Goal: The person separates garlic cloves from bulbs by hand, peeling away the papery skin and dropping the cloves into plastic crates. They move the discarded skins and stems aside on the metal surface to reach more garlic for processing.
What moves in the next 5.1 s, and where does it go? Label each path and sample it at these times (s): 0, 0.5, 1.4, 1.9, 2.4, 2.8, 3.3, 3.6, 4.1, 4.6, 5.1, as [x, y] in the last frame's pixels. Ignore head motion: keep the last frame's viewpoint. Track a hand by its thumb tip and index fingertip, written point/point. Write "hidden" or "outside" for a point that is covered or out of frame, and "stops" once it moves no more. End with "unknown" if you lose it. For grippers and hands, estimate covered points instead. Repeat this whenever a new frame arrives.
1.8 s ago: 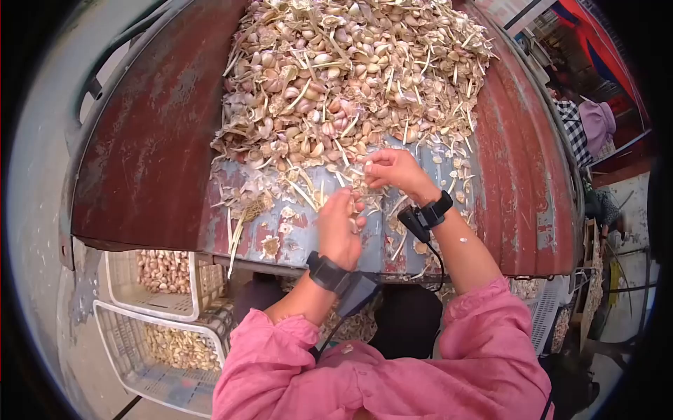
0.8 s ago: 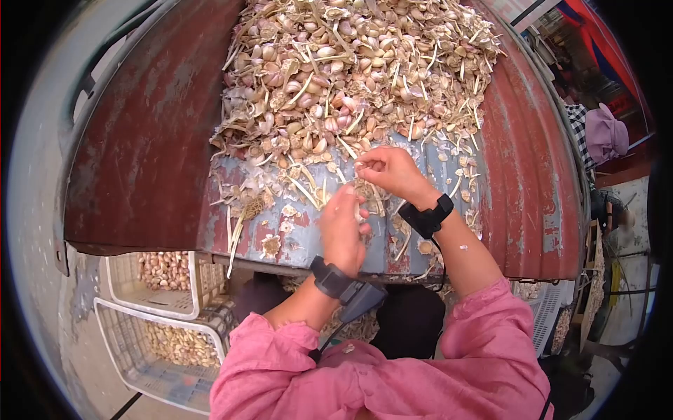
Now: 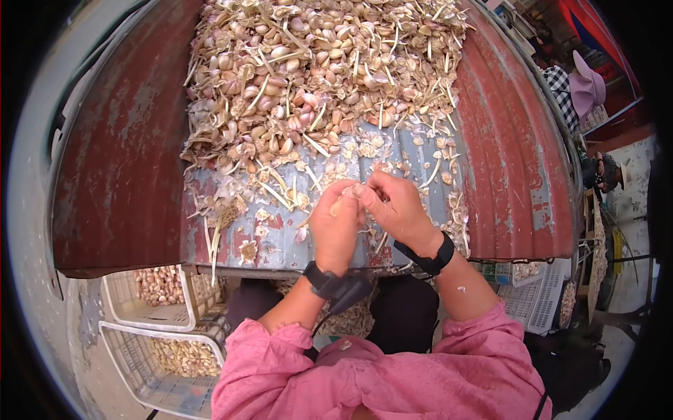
handful of garlic cloves: [336, 208] [354, 222] [356, 230] [344, 224] [348, 230] [335, 212] [334, 216] [332, 211] [336, 211] [358, 219] [368, 226]
garlic clove: hidden hidden hidden [352, 175] [343, 216] hidden hidden hidden hidden hidden hidden
garlic clove: hidden hidden hidden hidden hidden [337, 155] [334, 210] hidden hidden hidden hidden
garlic clove with papery skin: hidden hidden hidden hidden hidden hidden hidden [331, 131] [346, 157] [362, 199] [374, 204]
left hand: [353, 189]/[355, 184] [350, 191]/[364, 193] [349, 206]/[360, 207] [333, 201]/[341, 199] [344, 190]/[361, 187] [321, 191]/[330, 189] [322, 189]/[342, 187] [316, 189]/[327, 188] [325, 190]/[333, 188] [360, 198]/[363, 190] [371, 205]/[380, 196]
right hand: [369, 185]/[368, 187] [368, 188]/[355, 199] [399, 167]/[400, 164] [352, 183]/[353, 176] [358, 202]/[352, 192] [340, 159]/[342, 152] [340, 213]/[333, 197] [334, 137]/[333, 128] [348, 163]/[349, 156] [370, 189]/[377, 191] [385, 173]/[389, 193]

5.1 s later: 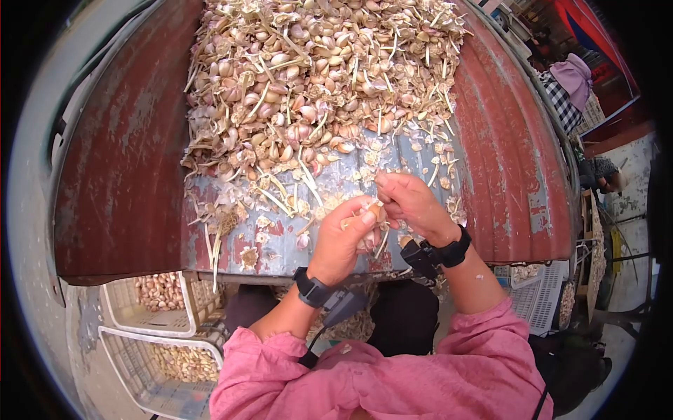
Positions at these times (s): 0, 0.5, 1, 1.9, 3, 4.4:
handful of garlic cloves: [369, 233] [348, 220] [334, 215] [314, 215] [321, 223] hidden
garlic clove with papery skin: [374, 211] [345, 204] hidden hidden hidden hidden
garlic clove: hidden [346, 149] [331, 198] hidden hidden hidden
left hand: [371, 212]/[380, 203] [344, 198]/[353, 187] [321, 194]/[334, 189] [297, 199]/[308, 194] [305, 204]/[322, 196] [126, 315]/[142, 287]
right hand: [385, 180]/[388, 200] [342, 152]/[343, 143] [344, 198]/[338, 182] [330, 166]/[326, 160] [348, 188]/[345, 176] [325, 161]/[318, 150]

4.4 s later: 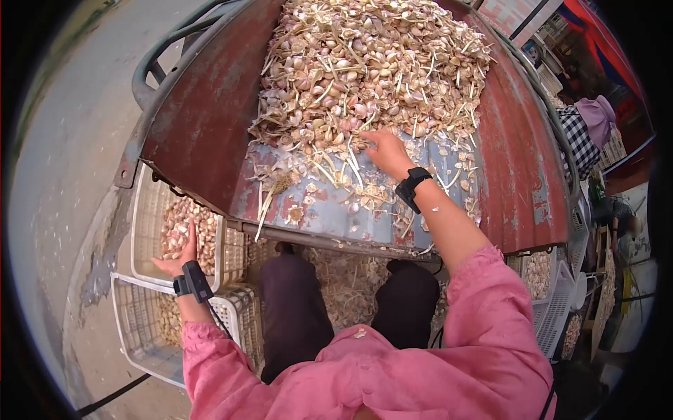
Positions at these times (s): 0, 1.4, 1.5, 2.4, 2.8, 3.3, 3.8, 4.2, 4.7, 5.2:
pale garlic clove: hidden hidden hidden hidden hidden [436, 201] [421, 189] hidden hidden hidden
garlic clove with papery skin: hidden hidden hidden hidden hidden hidden hidden [389, 122] [399, 168] [407, 176]
left hand: [156, 253]/[180, 233] [375, 177]/[383, 174] [368, 172]/[376, 169] [468, 223]/[468, 224] [538, 279]/[529, 266] [427, 210]/[426, 202] [428, 193]/[429, 184] [377, 168]/[384, 168] [402, 168]/[402, 169] [412, 178]/[410, 178]
right hand: [370, 147]/[365, 138] [404, 139]/[404, 135] [382, 132]/[383, 125] [361, 196]/[365, 197] [402, 208]/[402, 215] [445, 199]/[440, 196] [453, 173]/[436, 166] [387, 128]/[390, 122] [405, 176]/[399, 160] [421, 170]/[415, 167]

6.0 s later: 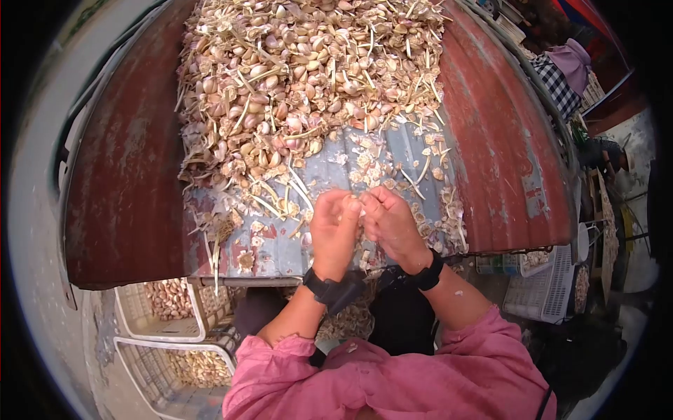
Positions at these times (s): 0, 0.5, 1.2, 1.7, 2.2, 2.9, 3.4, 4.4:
handful of garlic cloves: hidden [325, 218] [335, 216] [342, 228] [311, 225] [333, 226] hidden hidden
pale garlic clove: hidden hidden hidden hidden [298, 159] [349, 204] [354, 200] hidden
left hand: [356, 201]/[350, 194] [316, 190]/[322, 187] [348, 198]/[356, 198] [338, 191]/[346, 195] [299, 201]/[310, 203] [334, 196]/[341, 201] [336, 194]/[334, 187] [298, 191]/[309, 189]
right hand: [365, 196]/[359, 205] [339, 143]/[339, 137] [363, 202]/[372, 204] [356, 206]/[347, 179] [303, 164]/[300, 151] [359, 210]/[346, 198] [361, 194]/[346, 198] [324, 171]/[315, 160]

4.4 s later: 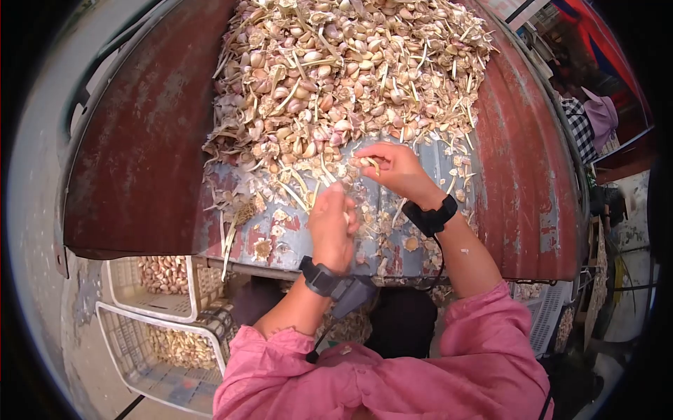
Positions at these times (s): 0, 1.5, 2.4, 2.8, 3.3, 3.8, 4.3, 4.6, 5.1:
handful of garlic cloves: hidden hidden [391, 236] [379, 234] [364, 222] [366, 223] [349, 220] [358, 222] [374, 225]
garlic piece with dry stem: [367, 163] [396, 212] [401, 215] [386, 213] hidden hidden hidden hidden hidden
garlic clove with papery skin: hidden hidden hidden hidden hidden hidden [354, 160] [379, 197] [379, 200]
left hand: [336, 187]/[346, 188] [392, 208]/[391, 202] [395, 211]/[400, 206] [376, 199]/[383, 199] [358, 197]/[369, 197] [354, 197]/[368, 193] [340, 189]/[342, 184] [372, 196]/[373, 192] [369, 192]/[380, 203]
right hand: [364, 172]/[357, 160] [400, 201]/[404, 207] [420, 203]/[415, 197] [389, 218]/[387, 211] [432, 207]/[420, 203] [371, 227]/[371, 209] [358, 165]/[357, 155] [382, 199]/[384, 192] [416, 209]/[406, 203]

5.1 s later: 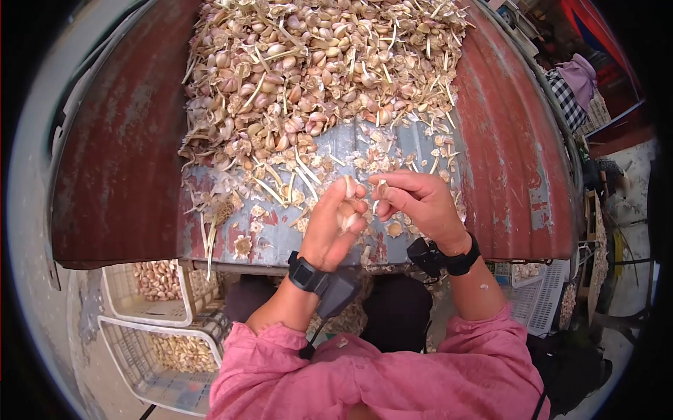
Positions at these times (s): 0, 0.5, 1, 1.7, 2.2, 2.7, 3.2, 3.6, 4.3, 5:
handful of garlic cloves: [347, 213] [338, 207] [345, 210] [246, 276] hidden hidden hidden hidden hidden hidden
garlic clove with papery skin: [349, 187] [338, 183] [345, 185] [235, 257] hidden hidden hidden hidden hidden hidden
plump pale garlic clove: hidden hidden hidden hidden hidden hidden [289, 162] [353, 189] [334, 184] [297, 186]
left hand: [338, 180]/[351, 190] [326, 180]/[337, 182] [333, 182]/[343, 185] [226, 257]/[237, 255] [129, 300]/[133, 280] [316, 185]/[328, 180] [281, 176]/[296, 174] [346, 188]/[353, 187] [334, 179]/[340, 179] [306, 185]/[307, 183]
right hand: [386, 192]/[376, 187] outside outside [393, 227]/[381, 215] [329, 150]/[322, 143] [376, 178]/[370, 176] [322, 164]/[310, 154] [369, 197]/[353, 175] [383, 165]/[379, 159] [349, 243]/[350, 242]

